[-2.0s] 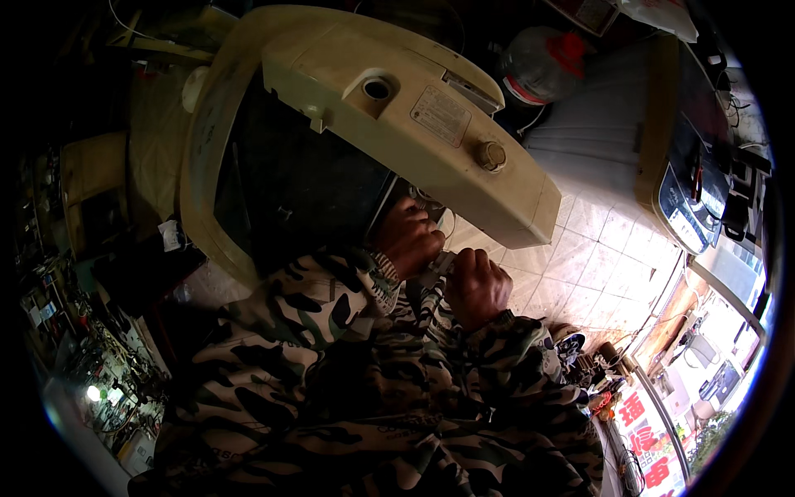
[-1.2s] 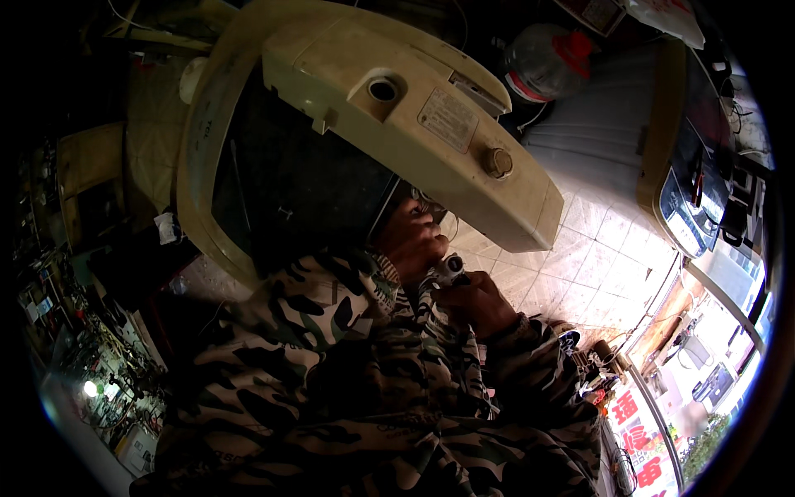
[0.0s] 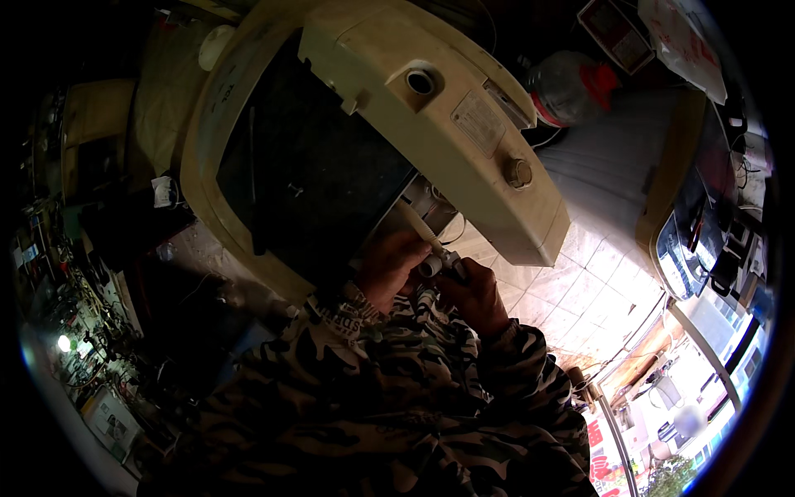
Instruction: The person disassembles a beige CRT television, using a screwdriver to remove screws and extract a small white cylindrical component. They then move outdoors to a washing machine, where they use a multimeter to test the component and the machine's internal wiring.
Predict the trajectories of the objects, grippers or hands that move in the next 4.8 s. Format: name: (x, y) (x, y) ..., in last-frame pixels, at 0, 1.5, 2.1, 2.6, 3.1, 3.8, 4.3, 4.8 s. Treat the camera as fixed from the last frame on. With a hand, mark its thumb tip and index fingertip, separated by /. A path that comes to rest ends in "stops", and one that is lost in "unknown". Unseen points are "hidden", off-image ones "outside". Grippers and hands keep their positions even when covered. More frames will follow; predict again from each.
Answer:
left hand: (424, 242)/(431, 244) (422, 258)/(436, 242) (429, 255)/(426, 257) (432, 259)/(433, 249) (426, 260)/(423, 258) (439, 263)/(437, 248) (438, 268)/(429, 254) (430, 262)/(429, 256)
right hand: (437, 280)/(443, 278) (431, 277)/(442, 253) (446, 280)/(458, 258) (437, 281)/(438, 280) (450, 286)/(456, 258) (464, 259)/(444, 280) (444, 284)/(445, 285) (461, 286)/(461, 257)

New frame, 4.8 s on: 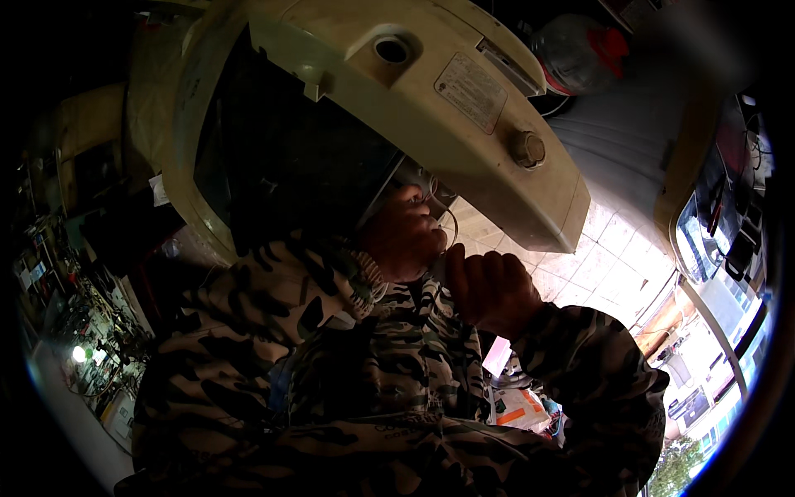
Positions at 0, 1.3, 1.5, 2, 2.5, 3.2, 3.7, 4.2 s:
small white plastic inlet valve: (441, 266) (491, 323) (492, 313) (506, 303) (492, 317) (445, 331) (392, 362) (484, 391)
short beige rubber hose: hidden hidden hidden (398, 198) (402, 202) (405, 224) stops
left hand: (430, 251)/(428, 244) (423, 245)/(432, 228) (411, 248)/(420, 232) (416, 225)/(411, 222) (406, 228)/(393, 208) (331, 331)/(338, 301) (373, 394)/(395, 344) (476, 419)/(508, 380)
right hand: (464, 279)/(463, 247) (482, 333)/(504, 308) (486, 322)/(496, 304) (503, 314)/(502, 298) (483, 330)/(482, 315) (466, 337)/(409, 338) (417, 365)/(364, 353) (496, 409)/(483, 388)

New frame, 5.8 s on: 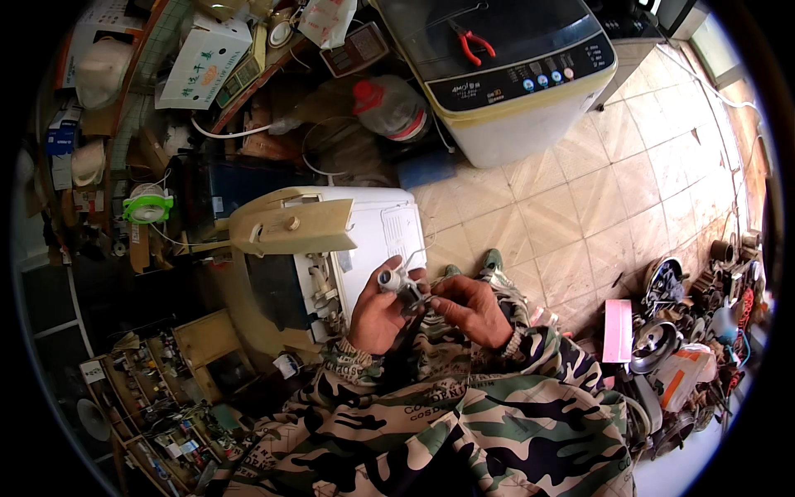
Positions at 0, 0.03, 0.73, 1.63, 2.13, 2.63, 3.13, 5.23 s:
small white plastic inlet valve: (400, 283) (402, 281) (510, 263) (442, 227) (536, 175) (643, 196) (674, 192) hidden
red-handled pliers: (472, 45) (472, 45) (472, 45) (472, 45) (472, 45) (481, 63) (601, 74) hidden
long black-handled screwdriver: hidden hidden hidden hidden hidden (459, 38) (586, 59) hidden
left hand: (392, 293)/(400, 260) (393, 292)/(402, 260) (515, 278)/(499, 237) (294, 306)/(291, 309) (372, 152)/(372, 161) (482, 57)/(448, 55) (597, 81)/(586, 74) unknown
right hand: (434, 304)/(434, 300) (435, 304)/(436, 300) (506, 261)/(497, 258) (449, 226)/(444, 229) (546, 149)/(532, 164) (653, 179)/(637, 184) (688, 189)/(677, 181) unknown

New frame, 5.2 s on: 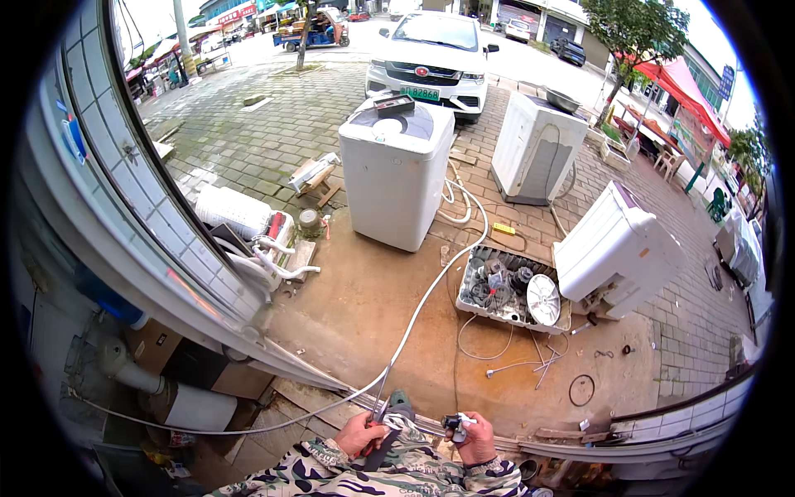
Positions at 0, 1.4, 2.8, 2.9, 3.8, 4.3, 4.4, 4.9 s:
small white plastic inlet valve: (457, 426) (373, 152) (347, 121) (345, 120) (335, 130) (351, 108) (357, 101) (364, 90)
red-handled pliers: (373, 429) (305, 157) (373, 94) (377, 92) (430, 108) (425, 101) stops
long black-handled screwdriver: (378, 404) (299, 152) (385, 92) (389, 90) (434, 112) (431, 104) stops
left hand: (387, 425)/(383, 424) (306, 158)/(307, 164) (377, 98)/(378, 101) (383, 97)/(384, 99) (432, 115)/(441, 116) (400, 91)/(403, 93) (392, 95)/(394, 98) (396, 99)/(400, 101)
right hand: (466, 422)/(461, 415) (366, 152)/(368, 157) (349, 118)/(349, 124) (346, 117)/(346, 123) (338, 126)/(337, 132) (351, 104)/(353, 111) (356, 97)/(360, 104) (364, 87)/(367, 94)

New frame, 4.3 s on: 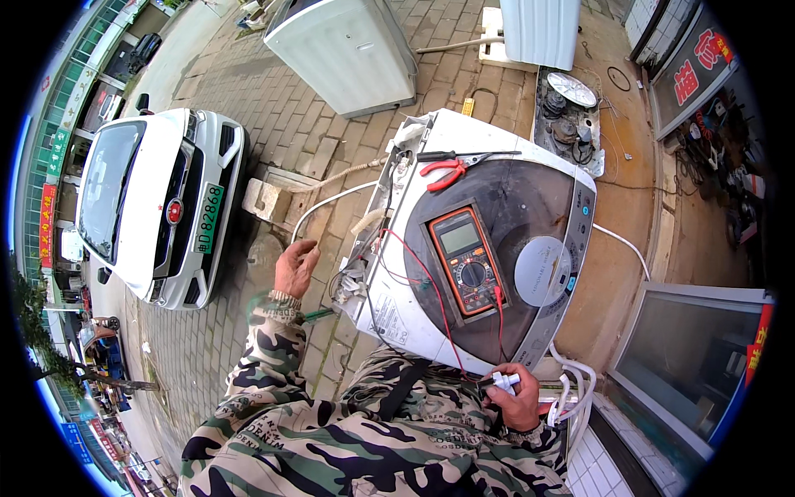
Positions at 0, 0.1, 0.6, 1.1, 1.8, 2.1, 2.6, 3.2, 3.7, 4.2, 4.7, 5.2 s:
small white plastic inlet valve: (501, 383) (470, 376) (388, 362) (368, 321) (346, 271) (348, 258) (332, 217) (341, 225) (347, 241) (348, 253) (358, 251) (361, 246)
curved beige rubber hose: (368, 221) (368, 221) (368, 221) (379, 213) (384, 214) (383, 217) (376, 215) (376, 215) (370, 224) (364, 234) (368, 230) hidden
left hand: (316, 252)/(314, 244) (319, 273)/(320, 267) (343, 262)/(344, 251) (379, 227)/(369, 210) (382, 225)/(374, 225) (376, 222)/(382, 214) (347, 216)/(346, 226) (354, 220)/(354, 232) (385, 232)/(392, 238) (381, 239)/(380, 249) (383, 234)/(391, 245) (343, 233)/(378, 243)
right hand: (491, 388)/(496, 373) (460, 382)/(468, 364) (381, 367)/(390, 349) (353, 327)/(375, 312) (334, 269)/(358, 267) (334, 250)/(360, 255) (326, 203)/(347, 223) (332, 230)/(337, 226) (333, 249)/(335, 242) (335, 263)/(340, 255) (352, 265)/(344, 260) (348, 244)/(354, 237)

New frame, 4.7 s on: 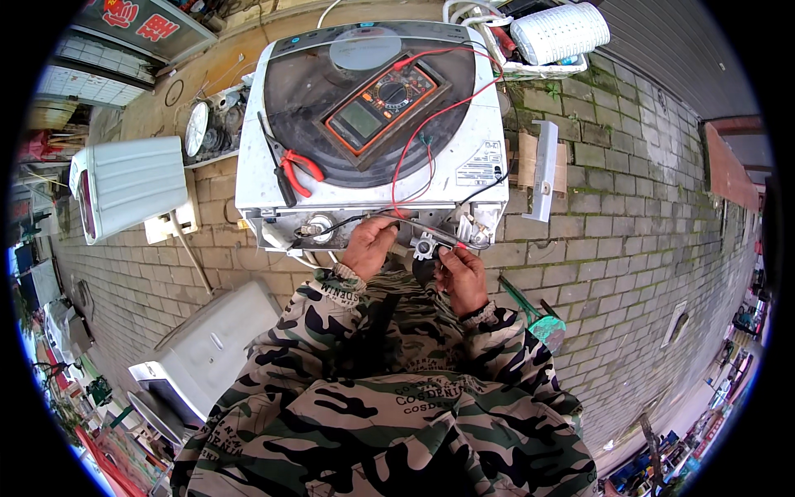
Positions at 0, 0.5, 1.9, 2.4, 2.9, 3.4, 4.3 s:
small white plastic inlet valve: (425, 248) (418, 244) (411, 251) (434, 282) (447, 277) (467, 280) (511, 271)
curved beige rubber hose: (397, 247) hidden hidden (380, 238) (380, 238) hidden hidden
left hand: (395, 231)/(403, 217) (411, 269)/(407, 228) (393, 258)/(397, 236) (407, 299)/(410, 282) (359, 266)/(358, 260) (397, 239)/(397, 231) (399, 243)/(392, 226)
right hand: (444, 248)/(442, 260) (422, 260)/(412, 258) (415, 265)/(418, 239) (422, 289)/(434, 270) (432, 285)/(442, 266) (455, 282)/(462, 269) (501, 277)/(505, 264)

